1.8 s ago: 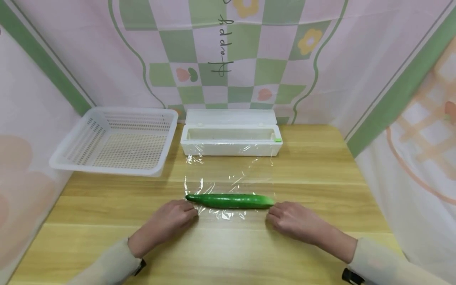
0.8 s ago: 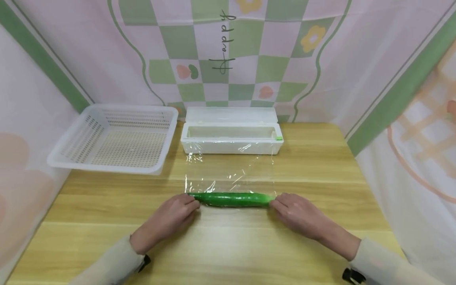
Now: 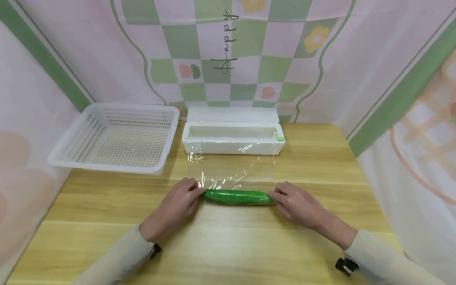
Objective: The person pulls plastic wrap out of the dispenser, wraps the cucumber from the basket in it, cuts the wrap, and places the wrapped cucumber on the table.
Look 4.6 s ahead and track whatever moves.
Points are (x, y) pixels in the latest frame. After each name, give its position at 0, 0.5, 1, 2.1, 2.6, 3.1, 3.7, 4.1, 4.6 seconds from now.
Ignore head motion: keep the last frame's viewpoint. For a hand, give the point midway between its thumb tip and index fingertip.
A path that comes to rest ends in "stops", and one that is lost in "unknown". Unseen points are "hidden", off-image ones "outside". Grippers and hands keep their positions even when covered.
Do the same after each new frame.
green cucumber: (233, 197) (233, 194) (233, 193) (235, 191) (232, 189) (232, 189) (233, 188) (233, 186) (233, 184)
right hand: (282, 197) (282, 194) (282, 192) (281, 184) (265, 191) (265, 190) stops

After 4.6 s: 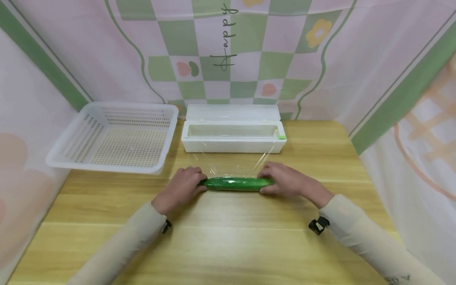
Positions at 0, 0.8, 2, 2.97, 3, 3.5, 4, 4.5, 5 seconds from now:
green cucumber: (234, 184) (233, 181) (233, 175) (233, 174) (234, 174) (234, 172) (234, 171) (234, 168) (235, 167)
left hand: (216, 186) (216, 184) (217, 173) (220, 177) (221, 177) (220, 175) (222, 172) (223, 169) (224, 167)
right hand: (269, 186) (271, 183) (269, 172) (269, 174) (269, 174) (269, 174) (268, 171) (268, 169) (268, 166)

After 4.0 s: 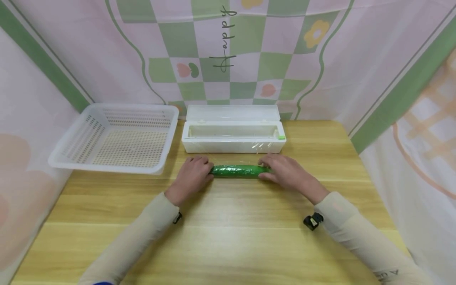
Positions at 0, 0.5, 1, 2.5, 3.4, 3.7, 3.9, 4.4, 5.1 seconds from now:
green cucumber: (234, 171) (235, 168) (235, 167) (234, 159) (234, 157) (234, 157) (234, 157) (235, 158) (231, 157)
clear plastic wrap sheet: (234, 162) (235, 160) (235, 160) (236, 155) (236, 154) (236, 154) (236, 154) (237, 155) (222, 153)
left hand: (222, 172) (223, 168) (224, 167) (238, 155) (236, 153) (237, 153) (236, 154) (242, 151) (283, 135)
right hand: (268, 171) (268, 169) (268, 166) (264, 161) (264, 158) (265, 159) (266, 157) (284, 139) (286, 138)

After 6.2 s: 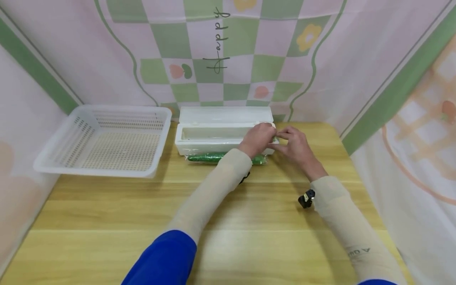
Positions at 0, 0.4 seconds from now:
left hand: (282, 141) (271, 139)

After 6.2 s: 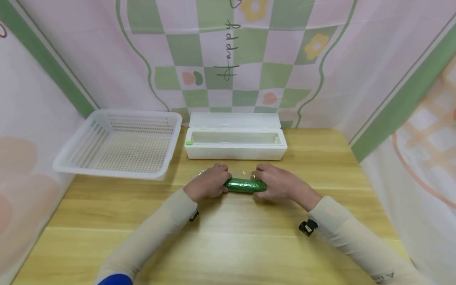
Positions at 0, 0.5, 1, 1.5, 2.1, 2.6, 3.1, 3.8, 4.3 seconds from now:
green cucumber: (238, 184) (238, 182) (239, 180) (239, 176) (240, 173) (240, 173) (239, 173) (231, 172) (227, 172)
clear plastic wrap sheet: (238, 181) (239, 180) (240, 178) (240, 175) (242, 173) (242, 173) (241, 173) (234, 172) (230, 172)
left hand: (238, 186) (239, 181) (248, 181) (248, 173) (250, 172) (249, 174) (249, 175) (243, 174) (239, 175)
right hand: (262, 186) (260, 185) (260, 182) (259, 178) (265, 173) (270, 178) (273, 178) (277, 174) (282, 175)

